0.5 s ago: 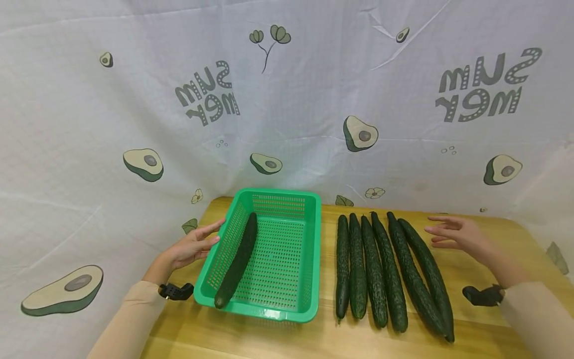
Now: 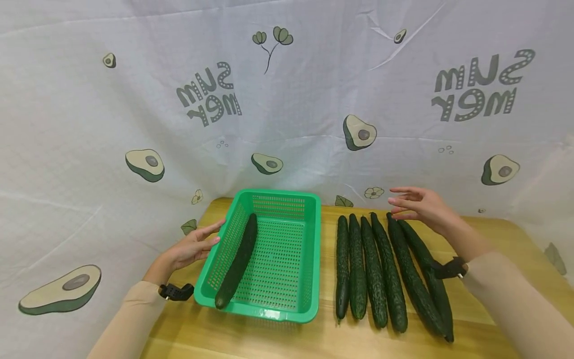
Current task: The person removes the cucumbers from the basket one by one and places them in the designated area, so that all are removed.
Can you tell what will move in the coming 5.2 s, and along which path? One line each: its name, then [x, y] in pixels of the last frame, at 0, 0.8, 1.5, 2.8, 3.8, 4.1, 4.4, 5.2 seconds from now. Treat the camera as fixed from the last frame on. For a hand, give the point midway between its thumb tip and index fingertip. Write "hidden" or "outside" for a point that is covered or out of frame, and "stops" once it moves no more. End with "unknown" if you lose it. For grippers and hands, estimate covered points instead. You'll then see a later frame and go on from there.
dark green cucumber: [240, 261] [240, 261] [240, 261] [240, 261] [242, 255] [248, 251] [260, 247] [309, 251]
right hand: [402, 196] [325, 183] [278, 200] [260, 235] [258, 230] [262, 222] [272, 215] [318, 211]

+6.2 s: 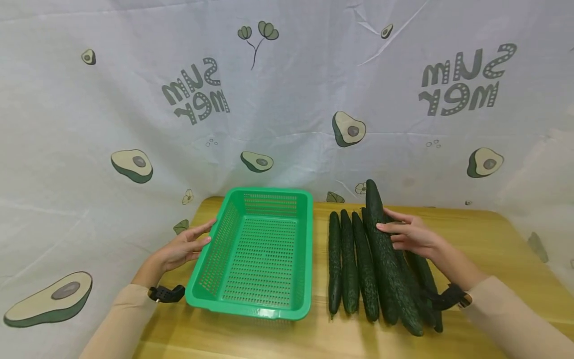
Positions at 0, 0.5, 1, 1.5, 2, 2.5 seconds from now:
dark green cucumber: [387, 257] [417, 266] [443, 274] [449, 280] [445, 281] [442, 279]
right hand: [394, 218] [423, 226] [450, 236] [455, 242] [453, 242] [448, 241]

